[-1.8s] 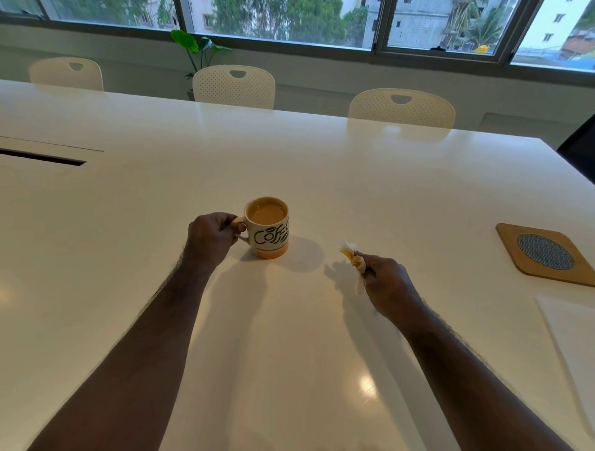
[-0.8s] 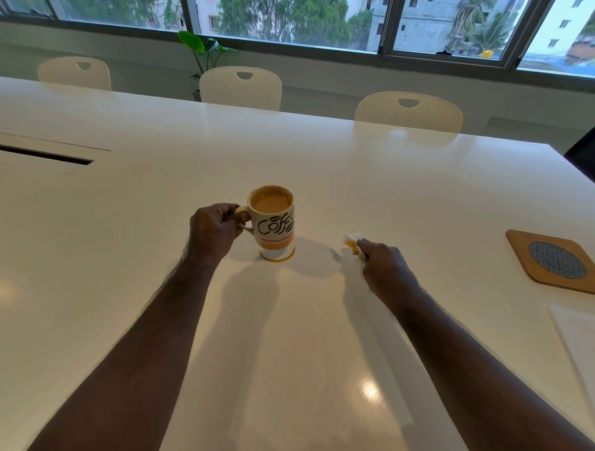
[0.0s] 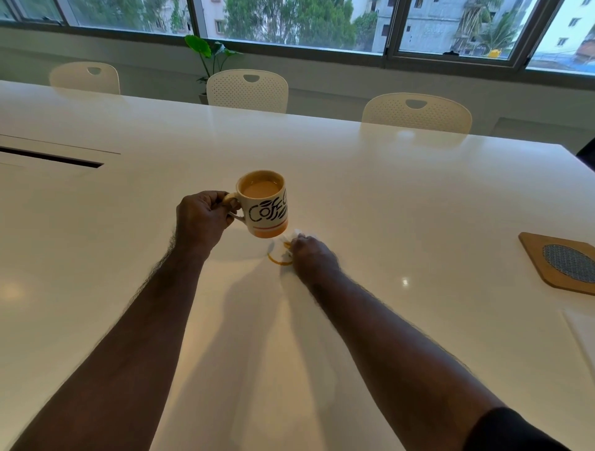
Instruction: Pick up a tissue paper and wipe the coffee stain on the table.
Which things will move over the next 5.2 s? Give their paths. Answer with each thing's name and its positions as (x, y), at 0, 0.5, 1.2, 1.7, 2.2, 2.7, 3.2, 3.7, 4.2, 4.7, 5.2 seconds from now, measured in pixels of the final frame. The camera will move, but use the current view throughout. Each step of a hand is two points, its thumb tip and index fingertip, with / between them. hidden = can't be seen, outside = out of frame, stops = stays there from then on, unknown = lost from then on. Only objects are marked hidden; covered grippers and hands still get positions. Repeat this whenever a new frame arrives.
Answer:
coffee mug with orange base: (263, 205) (261, 207) (259, 209) (260, 210) (265, 211) (267, 206) (269, 202) (276, 208) (285, 205) (286, 204) (290, 202)
crumpled stained tissue: (291, 243) (257, 279) (325, 248) (268, 312) (330, 276) (288, 282) (319, 254) (312, 255) (303, 243) (304, 241) (284, 242)
left hand: (235, 199)/(234, 196) (233, 203)/(230, 199) (231, 202)/(230, 199) (233, 205)/(231, 202) (238, 205)/(235, 203) (239, 198)/(237, 196) (239, 195)/(237, 191) (246, 199)/(245, 195) (253, 194)/(254, 191) (254, 193)/(256, 192) (256, 191)/(258, 189)
right hand: (295, 252)/(297, 243) (272, 291)/(261, 272) (335, 249)/(330, 250) (292, 315)/(279, 292) (343, 293)/(337, 291) (308, 292)/(285, 280) (328, 244)/(316, 249) (315, 251)/(316, 243) (305, 232)/(302, 224) (302, 228)/(300, 219) (281, 234)/(284, 220)

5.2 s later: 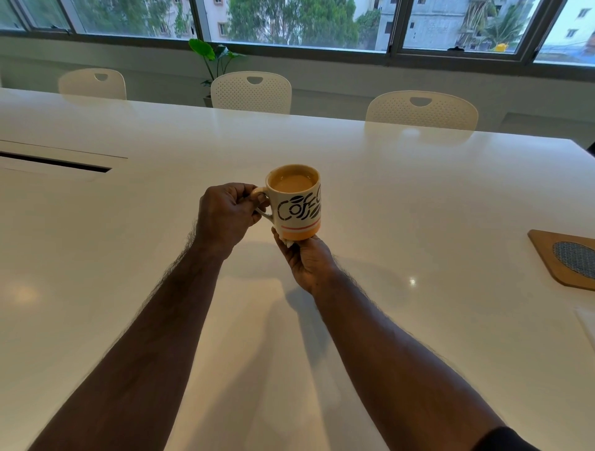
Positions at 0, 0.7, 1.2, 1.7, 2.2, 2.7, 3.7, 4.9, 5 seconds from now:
coffee mug with orange base: (295, 203) (285, 200) (289, 198) (297, 202) (286, 204) (284, 216) (287, 239) stops
crumpled stained tissue: (289, 243) (293, 250) (317, 230) (302, 239) (286, 249) (358, 252) (405, 286) (563, 420) outside
left hand: (261, 192)/(263, 190) (252, 191)/(253, 187) (254, 188)/(256, 187) (260, 189)/(263, 186) (251, 191)/(254, 188) (255, 206)/(256, 204) (259, 232)/(258, 227) (487, 376)/(479, 307) (540, 402)/(522, 320)
right hand: (286, 235)/(289, 221) (297, 247)/(291, 237) (315, 228)/(310, 219) (297, 223)/(295, 217) (284, 246)/(282, 236) (362, 253)/(353, 243) (417, 291)/(399, 271) (576, 420)/(563, 396) outside

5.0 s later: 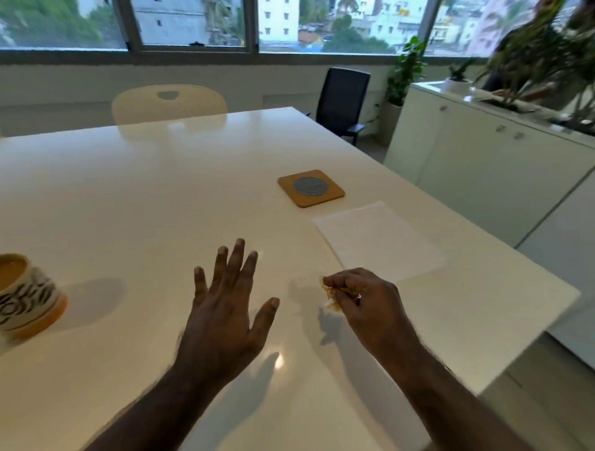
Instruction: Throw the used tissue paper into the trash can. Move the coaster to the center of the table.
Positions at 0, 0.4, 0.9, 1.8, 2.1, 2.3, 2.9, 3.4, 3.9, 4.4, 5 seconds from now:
crumpled stained tissue: (333, 294) (435, 277) (546, 269) (543, 320) (522, 324) hidden hidden hidden hidden hidden hidden
left hand: (273, 298)/(251, 248) (399, 265)/(369, 222) (533, 260)/(503, 227) (570, 271)/(544, 248) (582, 267)/(548, 244) (582, 266)/(548, 244) (566, 273)/(542, 245) (508, 245)/(487, 215) (349, 238)/(327, 207) (244, 251)/(220, 223) (286, 216)/(266, 200)
right hand: (334, 289)/(323, 279) (440, 275)/(431, 264) (556, 268)/(548, 256) (548, 322)/(541, 313) (522, 319)/(525, 312) (523, 316)/(527, 309) (547, 294)/(548, 296) (515, 222)/(521, 214) (365, 218)/(372, 193) (266, 258)/(280, 218) (314, 203)/(325, 185)

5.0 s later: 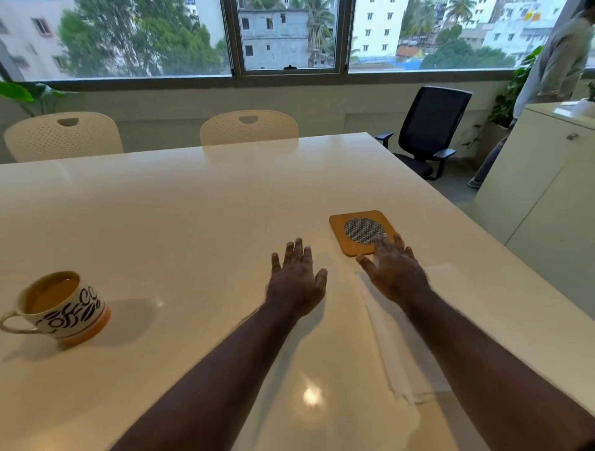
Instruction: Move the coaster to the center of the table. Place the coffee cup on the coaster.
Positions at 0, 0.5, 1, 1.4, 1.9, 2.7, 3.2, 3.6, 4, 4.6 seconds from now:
square wooden coaster with mesh center: (364, 231) (365, 231) (362, 233) (326, 237) (237, 316) (214, 372) (213, 374) (203, 383) stops
left hand: (323, 269)/(307, 245) (344, 252)/(339, 249) (343, 246)/(328, 250) (298, 255)/(290, 259) (191, 354)/(185, 356) (167, 406)/(159, 412) (169, 400)/(160, 402) (138, 377)/(130, 362) (8, 341)/outside (2, 325)/outside
right hand: (360, 257)/(379, 235) (394, 238)/(404, 235) (394, 239)/(400, 241) (358, 248)/(363, 248) (274, 331)/(281, 325) (247, 388)/(266, 365) (246, 390)/(267, 366) (219, 376)/(244, 328) (126, 337)/(144, 274) (53, 329)/(75, 279)

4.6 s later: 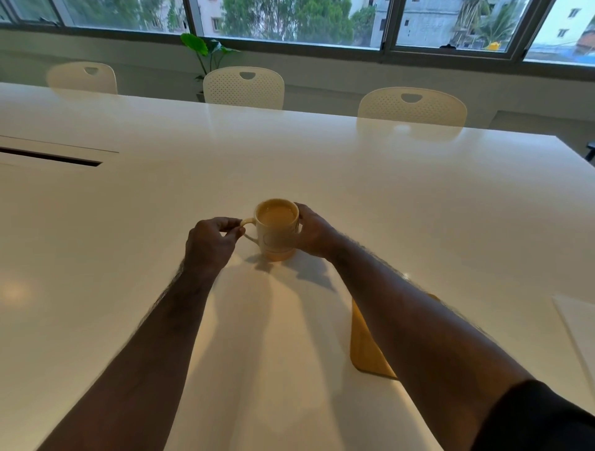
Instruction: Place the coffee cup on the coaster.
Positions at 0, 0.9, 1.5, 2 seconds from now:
coffee mug with orange base: (277, 230) (303, 225) (405, 274) (414, 304)
left hand: (242, 227)/(239, 220) (267, 218)/(265, 212) (361, 258)/(359, 249) (372, 283)/(369, 273)
right hand: (273, 243)/(285, 209) (300, 235)/(314, 201) (402, 291)/(416, 243) (408, 319)/(431, 269)

